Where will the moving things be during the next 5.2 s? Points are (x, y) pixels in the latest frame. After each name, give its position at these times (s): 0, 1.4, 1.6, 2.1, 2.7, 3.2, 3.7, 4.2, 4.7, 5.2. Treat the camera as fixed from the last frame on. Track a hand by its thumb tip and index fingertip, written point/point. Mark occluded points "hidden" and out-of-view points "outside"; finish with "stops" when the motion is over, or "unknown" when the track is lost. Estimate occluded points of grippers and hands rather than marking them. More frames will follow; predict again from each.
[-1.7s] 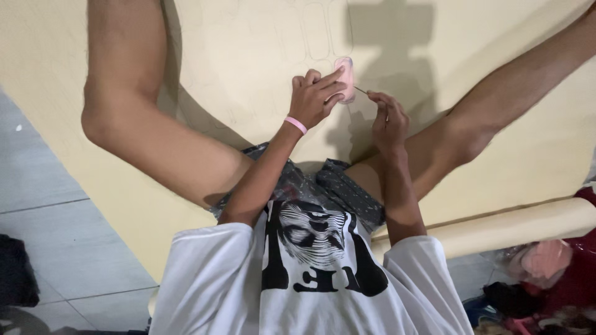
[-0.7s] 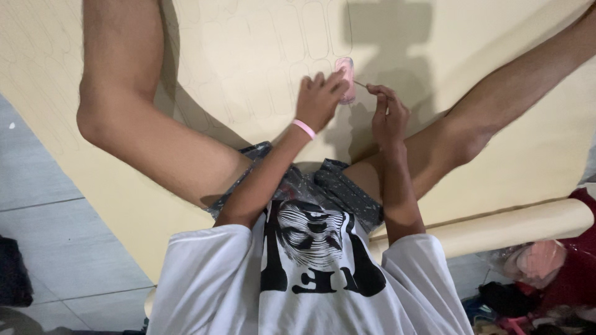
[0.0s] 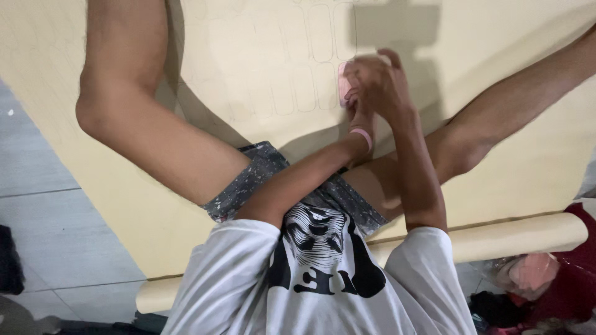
pink oblong template: (346, 84) (367, 28) (369, 30) (373, 32) (374, 32) (370, 35) (371, 40) (372, 39) (372, 39) (394, 40)
thin pen: hidden hidden hidden hidden hidden hidden hidden (384, 64) (393, 52) (424, 54)
left hand: (351, 97)/(355, 84) (348, 30)/(352, 22) (346, 42)/(354, 31) (350, 45)/(363, 32) (359, 51)/(360, 35) (370, 56)/(376, 37) (370, 55)/(377, 36) (363, 54)/(370, 44) (363, 58)/(362, 55) (386, 62)/(394, 39)
right hand: (358, 80)/(346, 79) (385, 65)/(395, 46) (375, 58)/(386, 33) (371, 64)/(384, 38) (374, 63)/(386, 37) (401, 40)/(388, 30) (383, 32)/(380, 25) (400, 76)/(392, 73) (405, 66)/(395, 60) (444, 65)/(437, 59)

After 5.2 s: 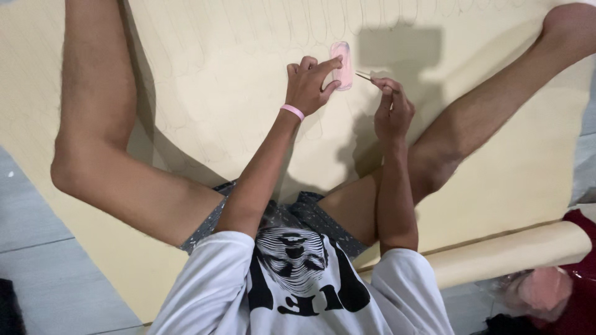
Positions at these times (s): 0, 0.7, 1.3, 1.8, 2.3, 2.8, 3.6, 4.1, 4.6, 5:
pink oblong template: (342, 66) (343, 65) (341, 64) (340, 58) (342, 63) (362, 60) (366, 49) (358, 63) (352, 58) (344, 51)
thin pen: (367, 77) (364, 80) (361, 67) (358, 57) (347, 90) (385, 81) (402, 58) (384, 63) (368, 67) (349, 77)
left hand: (339, 87)/(341, 65) (342, 84)/(343, 68) (349, 84)/(353, 79) (346, 75)/(347, 68) (339, 81)/(337, 76) (360, 80)/(359, 63) (375, 67)/(375, 60) (361, 83)/(365, 76) (345, 72)/(351, 61) (340, 64)/(341, 64)
right hand: (388, 85)/(380, 80) (383, 85)/(376, 83) (350, 79)/(343, 80) (373, 64)/(362, 60) (364, 91)/(355, 92) (402, 90)/(396, 86) (422, 66)/(413, 62) (365, 61)/(361, 55) (379, 80)/(368, 74) (368, 80)/(357, 79)

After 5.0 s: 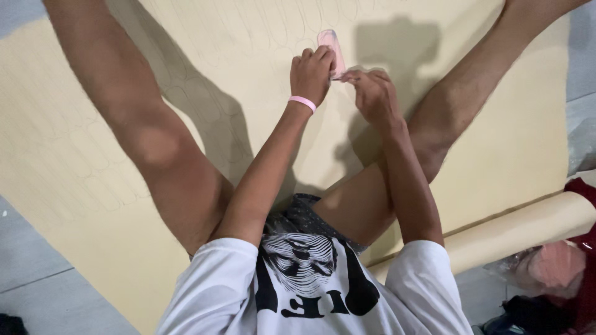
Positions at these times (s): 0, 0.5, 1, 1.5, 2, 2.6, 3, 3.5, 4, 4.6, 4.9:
pink oblong template: (332, 54) (365, 39) (360, 35) (360, 35) (360, 35) (360, 35) (360, 35) (361, 30) (361, 25) (360, 17) (360, 23)
thin pen: (340, 78) hidden hidden hidden hidden hidden (433, 20) hidden hidden hidden hidden
left hand: (329, 68)/(330, 67) (366, 48)/(366, 42) (339, 109)/(335, 100) (366, 98)/(358, 65) (362, 94)/(355, 61) (388, 69)/(378, 35) (348, 48)/(341, 27) (335, 53)/(340, 38) (333, 53)/(343, 38) (362, 46)/(358, 29) (355, 49)/(354, 27)
right hand: (358, 78)/(348, 78) (344, 194)/(334, 186) outside (425, 157)/(431, 155) outside outside (437, 45)/(446, 18) (364, 65)/(367, 35) (362, 63)/(366, 34) (383, 27)/(388, 6) (374, 54)/(365, 52)

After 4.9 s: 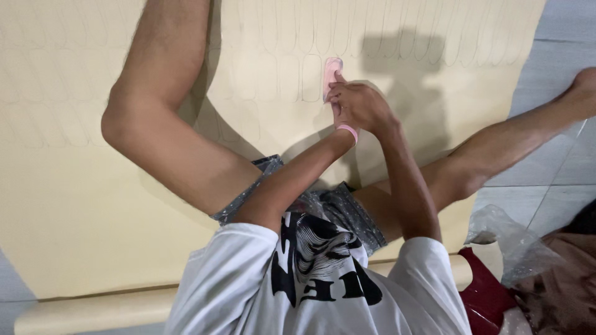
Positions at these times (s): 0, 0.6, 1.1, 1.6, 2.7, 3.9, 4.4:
pink oblong template: (332, 79) (334, 76) (337, 79) (347, 84) (356, 82) (357, 78) (359, 82)
thin pen: hidden (348, 61) (332, 102) (360, 109) (374, 101) (364, 63) (351, 108)
left hand: (328, 92)/(333, 73) (339, 91)/(340, 82) (326, 91)/(328, 92) (339, 100)/(345, 84) (345, 91)/(358, 72) (359, 95)/(362, 85) (345, 93)/(351, 86)
right hand: (339, 106)/(333, 101) (366, 65)/(355, 65) (342, 110)/(338, 109) (374, 118)/(367, 113) (387, 109)/(381, 103) (384, 73)/(371, 72) (362, 120)/(354, 115)

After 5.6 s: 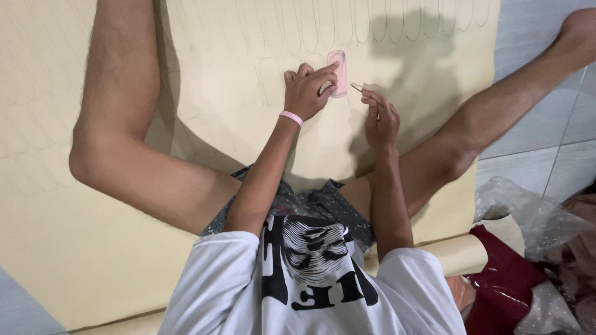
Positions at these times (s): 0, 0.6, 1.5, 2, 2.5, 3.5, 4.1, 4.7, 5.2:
pink oblong template: (337, 73) (336, 66) (336, 73) (336, 75) (348, 75) (362, 69) (361, 70) (363, 71) (366, 71)
thin pen: (359, 89) (367, 64) (344, 52) (337, 99) (368, 88) (387, 59) (373, 48) (367, 93) (387, 74)
left hand: (336, 89)/(331, 88) (341, 82)/(341, 73) (347, 84)/(346, 76) (330, 86)/(333, 84) (348, 93)/(344, 82) (367, 78)/(368, 65) (365, 85)/(370, 68) (356, 85)/(359, 83) (356, 85)/(362, 79)
right hand: (372, 99)/(366, 96) (387, 70)/(378, 67) (364, 53)/(350, 53) (351, 105)/(343, 105) (382, 96)/(374, 91) (406, 66)/(394, 64) (387, 48)/(375, 49) (379, 100)/(371, 97) (399, 91)/(392, 85)

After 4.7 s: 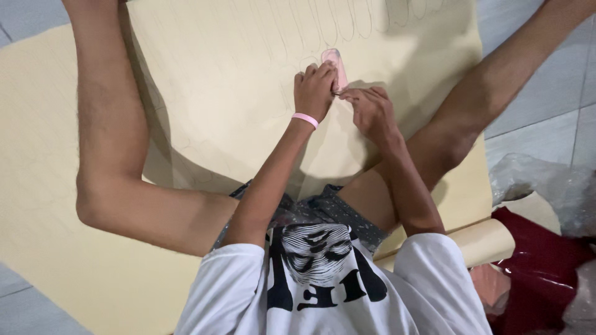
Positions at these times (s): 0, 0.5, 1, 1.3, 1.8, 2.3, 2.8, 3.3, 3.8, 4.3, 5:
pink oblong template: (335, 72) (338, 71) (362, 64) (363, 63) (362, 61) (359, 64) (358, 59) (360, 63) (378, 62) (380, 54) (381, 54)
thin pen: (340, 94) (357, 71) (385, 65) (385, 66) (392, 54) (383, 51) (375, 48) (364, 86) (399, 57) (420, 63) (420, 40)
left hand: (331, 86)/(334, 84) (331, 87)/(336, 80) (363, 81)/(363, 61) (363, 80)/(365, 60) (361, 73)/(367, 56) (366, 79)/(371, 62) (364, 78)/(366, 62) (358, 77)/(360, 61) (377, 79)/(375, 67) (379, 71)/(377, 60) (385, 63)/(388, 51)
right hand: (355, 99)/(345, 97) (373, 85)/(364, 80) (406, 73)/(397, 70) (408, 74)/(396, 73) (414, 60)/(401, 57) (366, 77)/(362, 78) (392, 54)/(378, 54) (382, 93)/(373, 91) (421, 62)/(410, 61) (445, 70)/(432, 67) (447, 43)/(437, 40)

